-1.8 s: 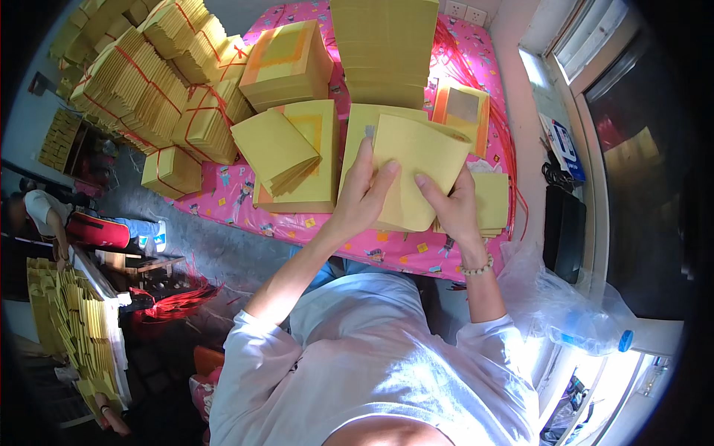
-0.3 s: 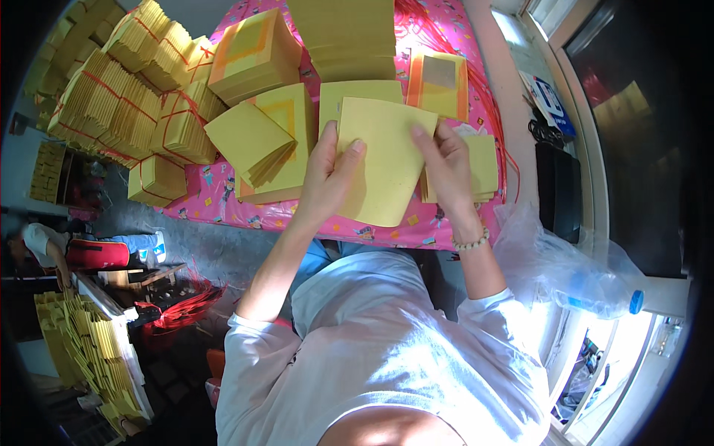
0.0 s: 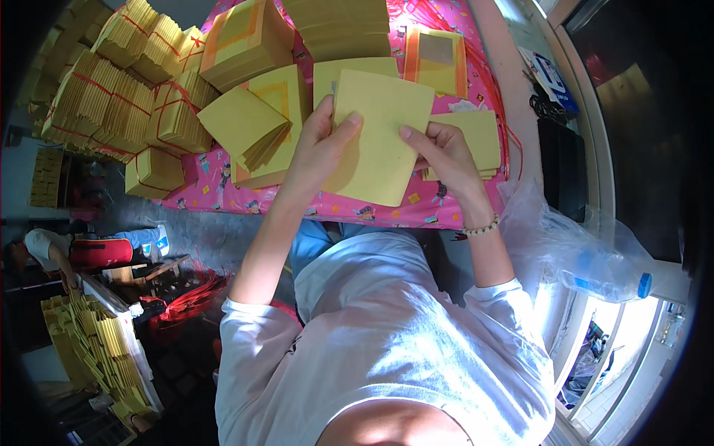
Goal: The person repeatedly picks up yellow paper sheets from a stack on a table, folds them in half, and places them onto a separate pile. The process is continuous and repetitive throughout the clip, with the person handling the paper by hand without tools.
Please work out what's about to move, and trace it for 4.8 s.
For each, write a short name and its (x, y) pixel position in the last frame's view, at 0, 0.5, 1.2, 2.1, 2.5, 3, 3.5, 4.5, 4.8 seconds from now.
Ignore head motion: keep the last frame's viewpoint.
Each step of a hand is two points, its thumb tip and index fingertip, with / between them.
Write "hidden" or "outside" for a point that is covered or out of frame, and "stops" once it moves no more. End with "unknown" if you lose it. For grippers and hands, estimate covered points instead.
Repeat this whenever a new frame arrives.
yellow paper sheets: (379, 136) (389, 134) (442, 142) (463, 145) (458, 124) stops
yellow paper sheets with silver foil: (330, 76) (330, 76) (330, 76) (330, 76) (330, 76) (330, 76) (349, 108) (365, 104) (375, 99)
left hand: (361, 115)/(364, 96) (371, 110)/(376, 97) (406, 122)/(405, 111) (438, 138)/(439, 117) (397, 139)/(398, 111) (332, 176)/(339, 145) (335, 177)/(339, 149) (342, 146)/(347, 136) (356, 140)/(333, 97)
right hand: (404, 128)/(396, 133) (408, 142)/(400, 143) (434, 167)/(429, 160) (468, 169)/(499, 162) (441, 162)/(448, 154) (396, 166)/(399, 157) (396, 157)/(399, 156) (382, 153)/(406, 85) (377, 153)/(386, 111)

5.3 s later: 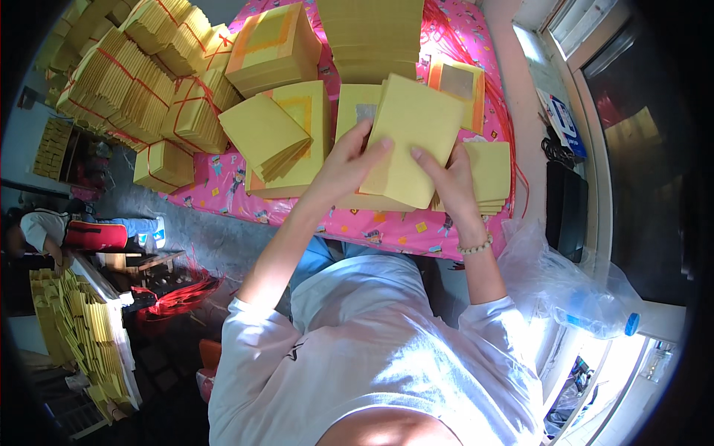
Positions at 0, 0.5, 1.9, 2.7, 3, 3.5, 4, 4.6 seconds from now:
yellow paper sheets with silver foil: (411, 139) (414, 139) (413, 143) (418, 159) (401, 158) (407, 159) (407, 149) (422, 193)
left hand: (391, 144)/(396, 126) (388, 135)/(399, 118) (405, 127)/(408, 120) (393, 146)/(395, 139) (387, 138)/(392, 125) (391, 135)/(395, 127) (381, 130)/(382, 120) (401, 168)/(399, 165)
right hand: (413, 151)/(421, 130) (415, 153)/(427, 124) (428, 131)/(429, 119) (434, 155)/(434, 140) (427, 152)/(417, 151) (421, 172)/(413, 174) (417, 198)/(409, 193) (458, 177)/(449, 179)

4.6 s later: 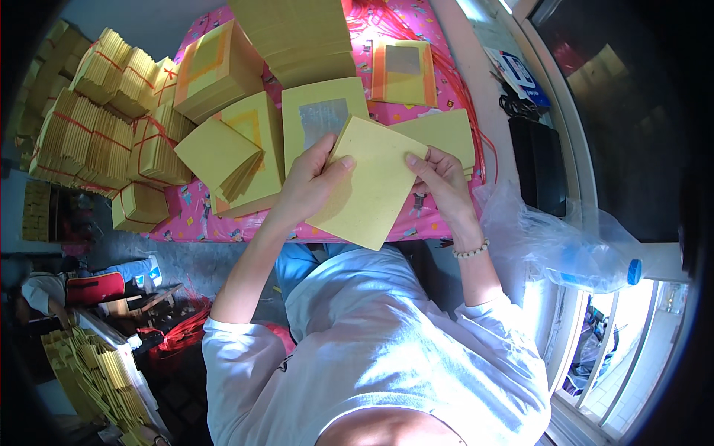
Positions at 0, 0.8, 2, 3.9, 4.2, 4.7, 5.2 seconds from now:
yellow paper sheets with silver foil: (366, 182) (435, 151) (415, 143) stops
yellow paper sheets with silver foil: (320, 115) (320, 115) (320, 115) (318, 125) (335, 122) (339, 136) (338, 121)
left hand: (351, 160)/(349, 157) (410, 145)/(410, 129) (314, 189)/(312, 163) (325, 176)/(319, 159) (307, 163)/(307, 147) (321, 152)/(302, 124) (320, 118)/(327, 109)
right hand: (411, 155)/(404, 159) (466, 156)/(470, 154) (383, 180)/(387, 161) (354, 167)/(353, 152) (348, 161)/(375, 97) (342, 166)/(342, 129) (347, 123)/(352, 101)

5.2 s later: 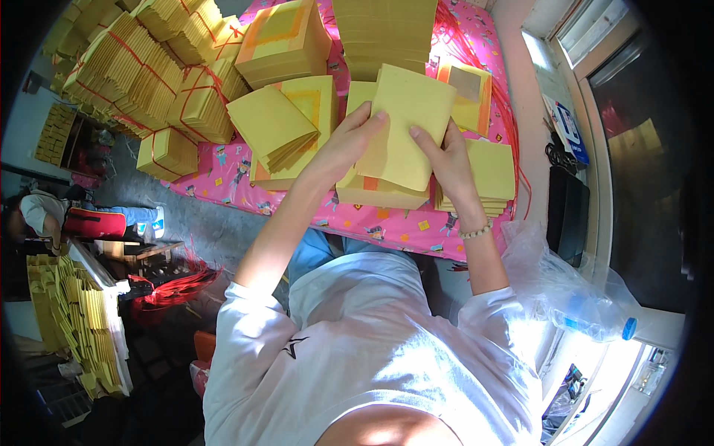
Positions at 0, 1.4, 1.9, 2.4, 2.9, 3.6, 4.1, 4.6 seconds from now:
yellow paper sheets with silver foil: (406, 125) (417, 128) (416, 146) (412, 133) (413, 135) (409, 163) (412, 168) (415, 160)
left hand: (389, 117)/(395, 110) (396, 121)/(398, 109) (393, 143)/(385, 109) (399, 111)/(404, 107) (401, 111)/(405, 110) (397, 139)/(403, 122) (398, 141)/(404, 128) (403, 132)/(409, 118)
right hand: (413, 129)/(420, 111) (418, 142)/(431, 114) (416, 164)/(424, 135) (418, 135)/(416, 122) (421, 130)/(417, 123) (456, 134)/(445, 135) (430, 176)/(419, 176) (423, 202)/(414, 197)

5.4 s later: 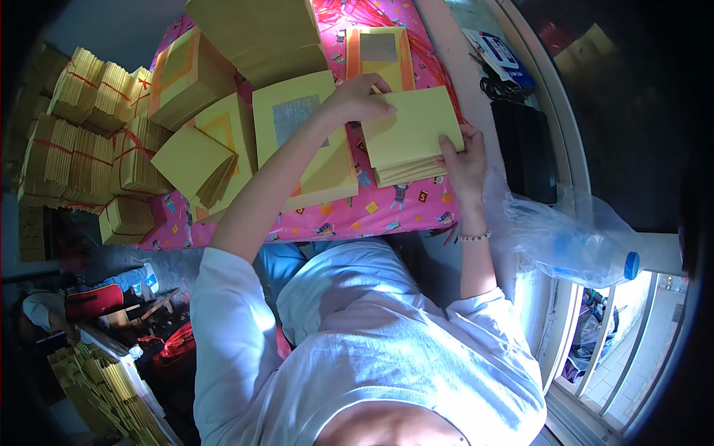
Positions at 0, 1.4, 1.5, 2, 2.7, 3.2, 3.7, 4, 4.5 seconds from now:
pile of folded yellow papers: (194, 163) (194, 163) (197, 161) (191, 167) (174, 230) (149, 230) stops
yellow paper sheets with gold foil: (226, 128) (226, 128) (226, 128) (226, 128) (226, 128) (215, 157) stops
single yellow sheet with silver foil: hidden hidden hidden hidden hidden hidden hidden outside (171, 62)
left hand: (392, 112)/(384, 97) (169, 168)/(148, 177) (171, 171)/(170, 178) (192, 177)/(186, 167) (187, 237)/(181, 234) (179, 232)/(165, 230) (203, 215)/(195, 202) (169, 182)/(148, 174) (212, 93)/(196, 65)
right hand: (444, 135)/(453, 128) (369, 131)/(368, 118) (326, 138)/(324, 129) (232, 157)/(237, 143) (257, 195)/(249, 176) (245, 181)/(255, 174) (245, 178)/(257, 172) (246, 182)/(257, 175) (246, 189)/(257, 182)

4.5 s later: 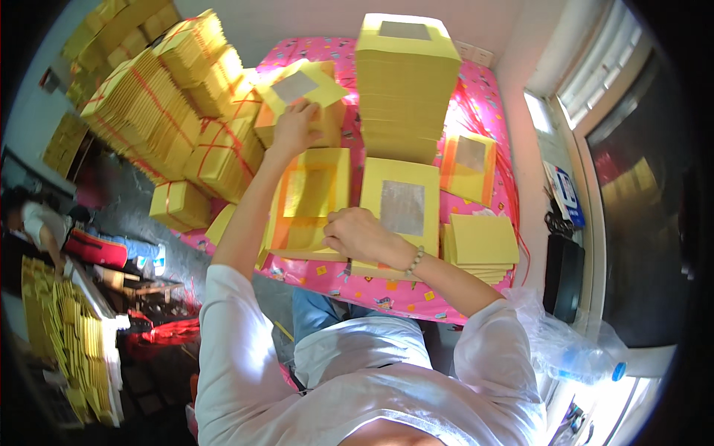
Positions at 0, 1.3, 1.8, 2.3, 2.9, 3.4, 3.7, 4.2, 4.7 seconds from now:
single yellow sheet with silver foil: (299, 87) (388, 6) (421, 32) (412, 33) stops
yellow paper bundle tied with red string: (126, 98) (126, 98) (126, 98) (126, 98) (126, 98) (126, 98) (130, 99) (128, 97) outside
left hand: (319, 135)/(315, 101) (408, 35)/(440, 31) (435, 66)/(449, 43) (321, 243)/(325, 202) (311, 246)/(314, 222) (114, 84)/(66, 112) (103, 94)/(107, 124) (105, 104)/(126, 108) (124, 12)/(155, 36)
right hand: (328, 241)/(340, 239) (317, 245)/(327, 240) (318, 245)/(326, 239) (325, 233)/(330, 228) (357, 164)/(356, 145) (394, 82)/(409, 44) (396, 88)/(405, 46) (396, 88)/(404, 46) (405, 90)/(418, 50)

